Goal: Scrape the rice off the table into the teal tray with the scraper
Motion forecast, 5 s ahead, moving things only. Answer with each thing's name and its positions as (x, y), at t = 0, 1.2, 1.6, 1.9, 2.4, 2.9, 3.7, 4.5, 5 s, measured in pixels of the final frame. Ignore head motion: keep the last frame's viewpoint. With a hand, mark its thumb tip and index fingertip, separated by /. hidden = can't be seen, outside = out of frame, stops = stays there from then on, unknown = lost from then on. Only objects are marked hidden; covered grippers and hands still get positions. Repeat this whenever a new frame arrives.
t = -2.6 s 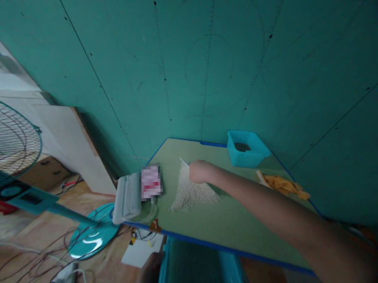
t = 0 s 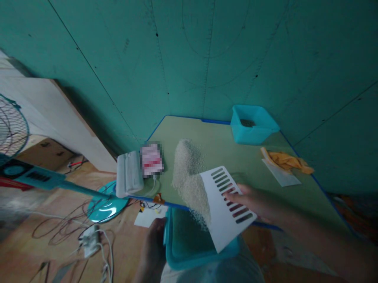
white slotted scraper: (227, 208) (283, 173) (254, 167) (221, 157) (211, 156) (217, 176) (233, 207) (210, 141) (208, 149)
teal plastic tray: (200, 238) (198, 236) (197, 236) (195, 236) (192, 236) (194, 236) (198, 236) (195, 235) (194, 234)
right hand: (223, 196)/(222, 196) (285, 166)/(282, 164) (259, 162)/(256, 159) (226, 153)/(224, 152) (214, 151)/(213, 150) (219, 169)/(217, 168) (237, 198)/(230, 191) (214, 138)/(211, 136) (209, 143)/(206, 142)

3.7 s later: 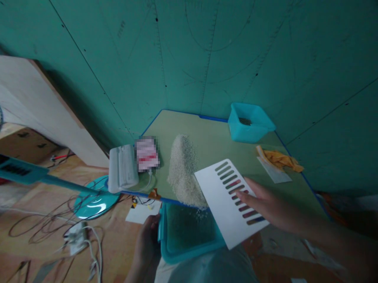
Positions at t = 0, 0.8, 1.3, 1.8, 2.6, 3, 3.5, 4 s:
white slotted scraper: (230, 202) (207, 138) (206, 145) (218, 169) (230, 209) (230, 171) (218, 169) (212, 185)
right hand: (234, 194)/(227, 187) (211, 134)/(209, 133) (207, 139)/(204, 138) (218, 162)/(216, 160) (231, 200)/(226, 197) (234, 164)/(231, 161) (223, 163)/(221, 160) (215, 177)/(213, 173)

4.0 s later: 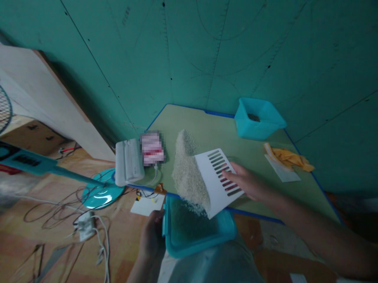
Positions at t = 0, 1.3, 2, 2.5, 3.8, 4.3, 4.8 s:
white slotted scraper: (217, 181) (227, 160) (213, 155) (219, 167) (238, 197) (225, 141) (204, 131)
pile of white rice: (189, 173) (187, 170) (188, 169) (188, 171) (185, 168) stops
left hand: (168, 212)/(162, 221) (166, 212)/(161, 220) (160, 213)/(156, 221) (165, 213)/(163, 218) (172, 213)/(167, 221) unknown
right hand: (221, 173)/(219, 169) (232, 155)/(230, 152) (215, 149)/(213, 147) (221, 162)/(221, 158) (242, 191)/(240, 190) (228, 136)/(225, 133) (207, 126)/(204, 124)

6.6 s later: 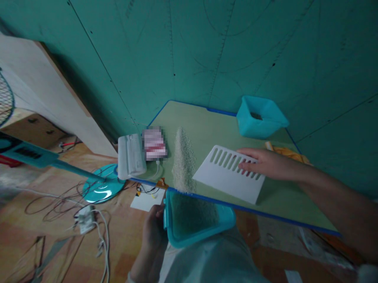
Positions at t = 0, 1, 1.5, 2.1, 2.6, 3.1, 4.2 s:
white slotted scraper: (229, 174) (208, 137) (215, 159) (225, 181) (224, 180) (215, 131) (214, 157)
teal plastic tray: (198, 218) (189, 216) (193, 216) stops
left hand: (166, 206)/(160, 215) (157, 207)/(156, 213) unknown
right hand: (236, 166)/(228, 158) (208, 130)/(205, 128) (215, 151)/(210, 147) (228, 172)/(222, 166) (231, 173)/(223, 165) (220, 124)/(217, 121) (214, 149)/(209, 145)

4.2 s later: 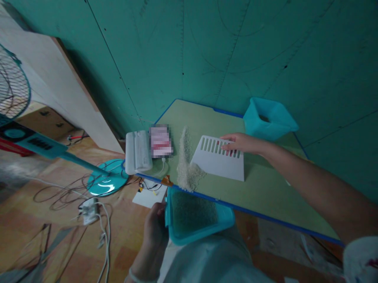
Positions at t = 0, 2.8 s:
white slotted scraper: (219, 157) (189, 169)
left hand: (168, 205)/(170, 203) (163, 203)/(160, 210)
right hand: (220, 149)/(215, 145) (208, 159)/(205, 162)

